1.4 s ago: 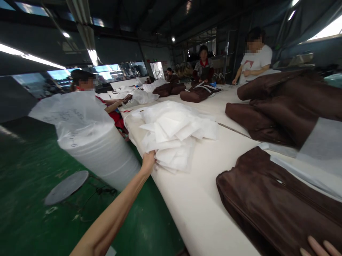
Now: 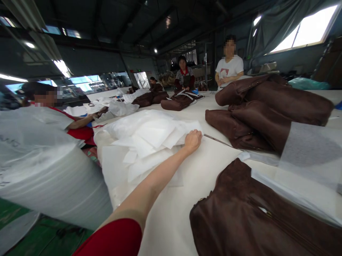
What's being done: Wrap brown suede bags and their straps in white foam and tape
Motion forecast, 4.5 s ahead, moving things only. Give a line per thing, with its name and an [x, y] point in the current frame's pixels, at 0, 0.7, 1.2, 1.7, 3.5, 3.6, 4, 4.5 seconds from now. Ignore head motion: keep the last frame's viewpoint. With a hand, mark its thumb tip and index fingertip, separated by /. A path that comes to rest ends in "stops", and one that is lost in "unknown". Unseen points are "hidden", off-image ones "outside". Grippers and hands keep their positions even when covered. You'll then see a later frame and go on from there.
brown suede bag: [256, 220] [256, 220] [256, 220] [313, 244] [268, 231] [268, 231] [268, 231] [286, 240]
white foam sheet: [179, 133] [203, 163] outside outside outside outside outside outside
left hand: [201, 140]/[199, 136] [254, 189]/[261, 183] unknown

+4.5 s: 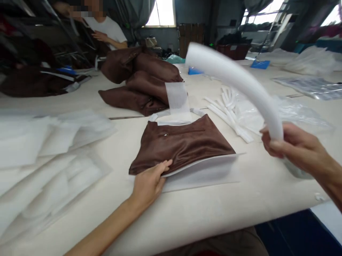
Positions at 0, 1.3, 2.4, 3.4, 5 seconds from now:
white foam sheet: [198, 173] [194, 175] hidden [203, 182] hidden
long white foam strip: [177, 98] [177, 98] [175, 98] [186, 147] hidden
white foam tube: [243, 77] [186, 172] hidden hidden hidden
left hand: [159, 176]/[170, 166] [160, 175]/[170, 177] [186, 177]/[194, 166] [181, 177]/[173, 163] unknown
right hand: [267, 144]/[260, 136] [212, 167]/[204, 150] [178, 103]/[179, 100] [197, 159]/[186, 157] [210, 222]/[203, 201]

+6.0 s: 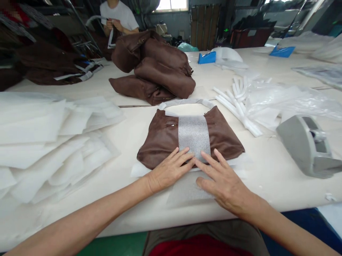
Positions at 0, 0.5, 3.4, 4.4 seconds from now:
long white foam strip: [193, 139] [192, 137] [194, 131] [190, 136]
piece of clear tape: hidden hidden [319, 177] [201, 137]
left hand: [185, 168]/[196, 161] [185, 168]/[186, 164] [197, 167]/[203, 152] [200, 170]/[202, 153]
right hand: [206, 182]/[200, 185] [196, 151]/[204, 161] [316, 177]/[316, 188] [199, 134]/[204, 130]

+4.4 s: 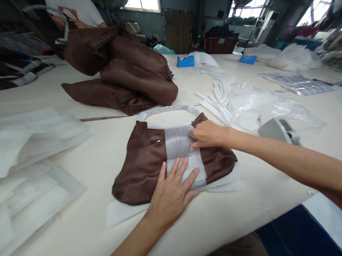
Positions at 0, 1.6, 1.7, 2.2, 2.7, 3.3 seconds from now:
piece of clear tape: [193, 151] [196, 158] stops
piece of clear tape: hidden [323, 187] [324, 191] [199, 171] [179, 164] [176, 160]
left hand: [198, 192]/[198, 170] [192, 184]/[195, 163] [193, 186]/[195, 164] [196, 191]/[194, 168] [198, 191]/[193, 172] [193, 196]/[187, 172]
right hand: [191, 149]/[196, 143] [328, 177]/[330, 188] [330, 179]/[331, 189] [208, 179]/[216, 184] [182, 162]/[181, 162] [192, 154]/[185, 139]

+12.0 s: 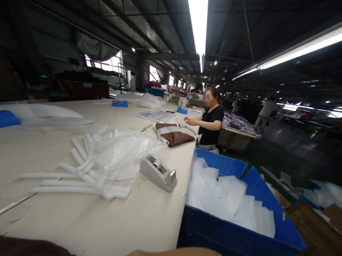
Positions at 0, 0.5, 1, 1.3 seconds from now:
brown suede bag: [29, 248] outside hidden hidden

